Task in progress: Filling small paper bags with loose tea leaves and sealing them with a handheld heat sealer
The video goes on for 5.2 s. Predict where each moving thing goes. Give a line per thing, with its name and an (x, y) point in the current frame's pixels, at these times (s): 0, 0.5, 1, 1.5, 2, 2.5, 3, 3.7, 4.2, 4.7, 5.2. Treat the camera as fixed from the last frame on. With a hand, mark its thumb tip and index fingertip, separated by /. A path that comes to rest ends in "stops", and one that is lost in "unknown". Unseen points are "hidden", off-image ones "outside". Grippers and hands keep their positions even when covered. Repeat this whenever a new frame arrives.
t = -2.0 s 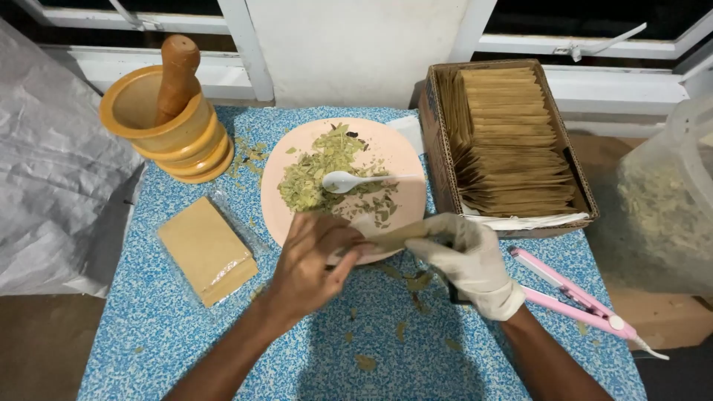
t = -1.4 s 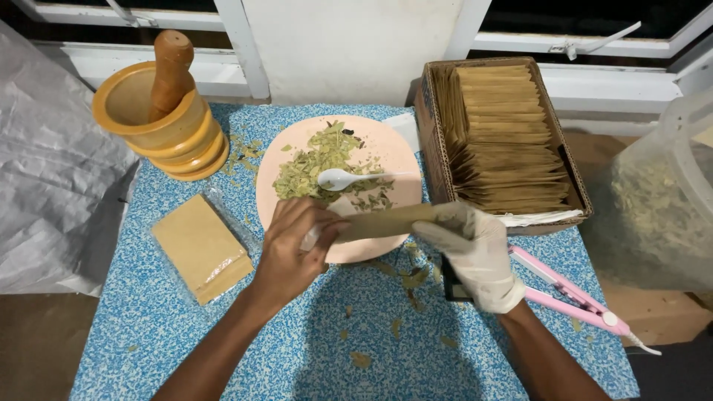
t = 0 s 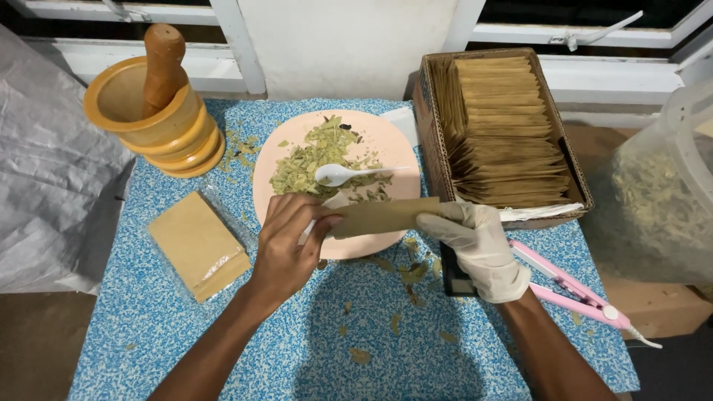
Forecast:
white filled tea bag: (329, 206) (326, 207) (321, 213) (328, 206) (328, 207) (325, 208) (311, 232) (330, 203) stops
right hand: (416, 229)/(403, 224) (413, 234)/(408, 218) (421, 231)/(420, 216) (417, 236)/(416, 221) (402, 247)/(400, 227) (398, 252)/(393, 233) (446, 244)/(436, 238) (433, 251)/(419, 238) (438, 264)/(427, 248) (416, 248)/(399, 232) (417, 243)/(394, 223)

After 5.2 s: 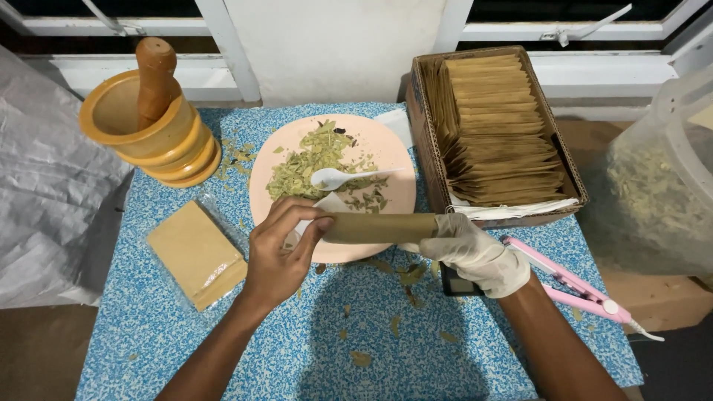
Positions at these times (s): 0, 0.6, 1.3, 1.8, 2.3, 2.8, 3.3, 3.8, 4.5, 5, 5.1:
brown kraft paper pouch: (379, 228) (369, 236) (356, 264) (358, 265) (354, 261) (356, 266) (350, 260) (362, 279) (344, 247) (340, 243) (339, 243)
white filled tea bag: (323, 208) (317, 201) (382, 223) (381, 225) (376, 217) (374, 224) (369, 217) (386, 239) (406, 206) (387, 227) (387, 227)
left hand: (324, 217)/(331, 219) (309, 209)/(319, 205) (385, 301)/(385, 228) (386, 293)/(385, 232) (379, 284)/(375, 226) (376, 292)/(375, 235) (375, 281)/(365, 223) (378, 309)/(386, 250) (376, 268)/(354, 208) (372, 265)/(339, 203) (373, 263)/(338, 201)
right hand: (411, 245)/(387, 226) (404, 263)/(379, 252) (380, 315)/(339, 253) (382, 313)/(343, 252) (405, 304)/(358, 255) (381, 318)/(345, 255) (381, 293)/(359, 261) (386, 246)/(383, 208) (403, 221)/(419, 191) (372, 256)/(378, 209) (373, 254)/(384, 208)

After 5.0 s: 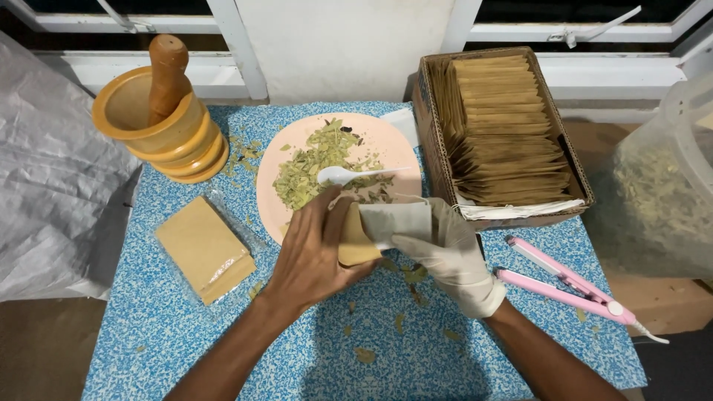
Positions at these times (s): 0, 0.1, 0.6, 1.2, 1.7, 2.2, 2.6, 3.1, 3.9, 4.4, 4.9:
brown kraft paper pouch: (348, 238) (347, 238) (350, 239) (353, 241) (353, 241) (355, 242) (357, 246) (362, 250) (371, 260) (380, 267) (380, 266)
white filled tea bag: (396, 223) (396, 223) (397, 225) (387, 227) (384, 232) (379, 234) hidden hidden hidden hidden hidden
left hand: (379, 261)/(348, 199) (380, 258)/(347, 197) (379, 263)/(352, 199) (379, 262)/(358, 202) (377, 262)/(360, 205) (377, 261)/(363, 207) (379, 269)/(368, 212) (385, 275)/(375, 216) (391, 292)/(393, 232) (398, 294)/(402, 237) (402, 295)/(404, 236)
right hand: (380, 251)/(387, 205) (381, 249)/(392, 204) (383, 249)/(395, 210) (395, 241)/(400, 223) (394, 236)/(403, 225) (376, 244)/(383, 230) (379, 248)/(382, 238) (382, 244)/(396, 218) (392, 259)/(378, 226) (377, 266)/(369, 234) (378, 262)/(374, 232)

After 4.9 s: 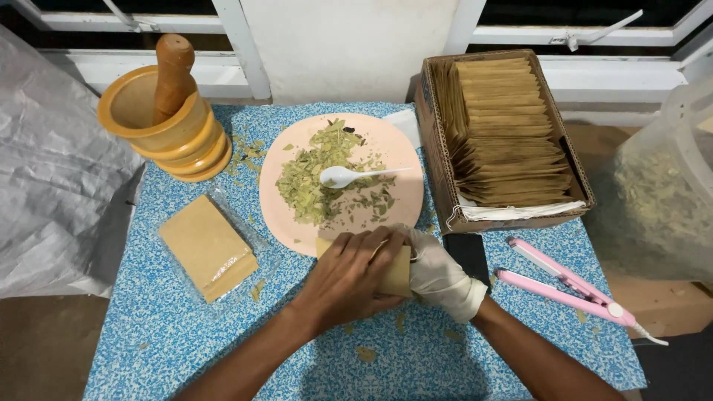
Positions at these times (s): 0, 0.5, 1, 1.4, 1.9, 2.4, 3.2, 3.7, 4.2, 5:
brown kraft paper pouch: (381, 267) (377, 265) (359, 245) (362, 250) (369, 262) (364, 255) (366, 260) (367, 256) (364, 255) (369, 248)
left hand: (403, 296)/(405, 237) (396, 294)/(398, 235) (384, 270)/(372, 205) (387, 280)/(377, 211) (392, 295)/(389, 219) (394, 286)/(378, 213) (392, 289)/(382, 215) (390, 287)/(378, 214) (391, 282)/(375, 211) (394, 282)/(388, 202)
right hand: (378, 264)/(375, 233) (379, 267)/(380, 239) (387, 241)/(389, 226) (383, 256)/(381, 246) (393, 272)/(403, 307) (416, 247)/(391, 267) (399, 276)/(380, 268) (410, 253)/(393, 264) (405, 229)/(393, 219) (376, 268)/(372, 243)

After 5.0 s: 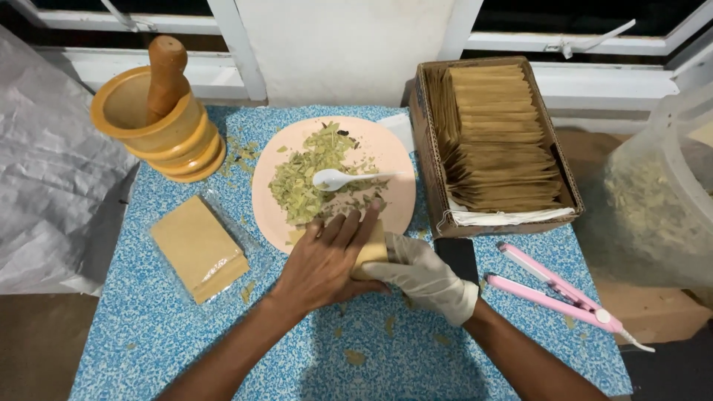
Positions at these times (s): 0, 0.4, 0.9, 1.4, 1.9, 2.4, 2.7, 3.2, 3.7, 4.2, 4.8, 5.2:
brown kraft paper pouch: (361, 252) (367, 247) (365, 242) (369, 246) (366, 256) (367, 266) (363, 271) (359, 274) (360, 281) (363, 275) (358, 275) (358, 271)
left hand: (386, 285)/(380, 206) (393, 287)/(386, 208) (380, 257)/(372, 215) (360, 249)/(356, 242) (354, 238)/(352, 237) (359, 244)/(338, 259) (353, 239)/(343, 256) (362, 244)/(333, 254) (368, 239)/(330, 262) (365, 240)/(364, 242) (356, 228)/(344, 251) (353, 226)/(338, 252)
right hand: (369, 272)/(365, 246) (365, 277)/(364, 251) (359, 266)/(364, 250) (376, 253)/(361, 241) (381, 252)/(366, 240) (376, 247)/(380, 236) (382, 249)/(391, 249) (373, 249)/(380, 248) (375, 254)/(379, 251) (376, 251)/(382, 250) (377, 248)/(385, 242) (379, 250)/(385, 242)

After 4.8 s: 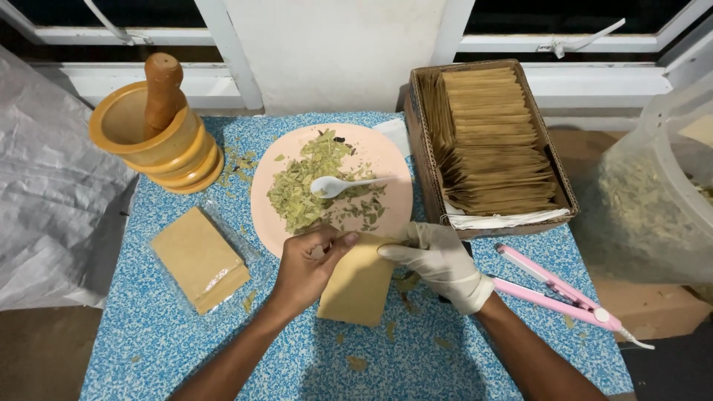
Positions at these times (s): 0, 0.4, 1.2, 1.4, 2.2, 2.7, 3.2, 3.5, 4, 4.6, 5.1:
brown kraft paper pouch: (358, 281) (357, 277) (358, 279) (357, 276) (357, 251) (353, 250) (362, 228) (358, 229) (362, 225) (360, 229) (358, 241)
left hand: (353, 234)/(343, 258) (351, 233)/(336, 259) (355, 235)/(348, 246) (349, 231)/(348, 242) (342, 229)/(344, 237) (338, 229)/(339, 235) (312, 215)/(319, 219) (305, 211)/(316, 218) (310, 217)/(315, 222) (312, 215)/(311, 199) (327, 221)/(329, 224)
right hand: (375, 253)/(383, 247) (377, 255)/(383, 247) (373, 257)/(381, 256) (375, 255)/(384, 254) (375, 243)/(382, 237) (364, 245)/(377, 248) (379, 229)/(387, 226) (381, 235)/(387, 231) (388, 233)/(394, 228) (379, 234)/(385, 231) (375, 241)/(388, 249)

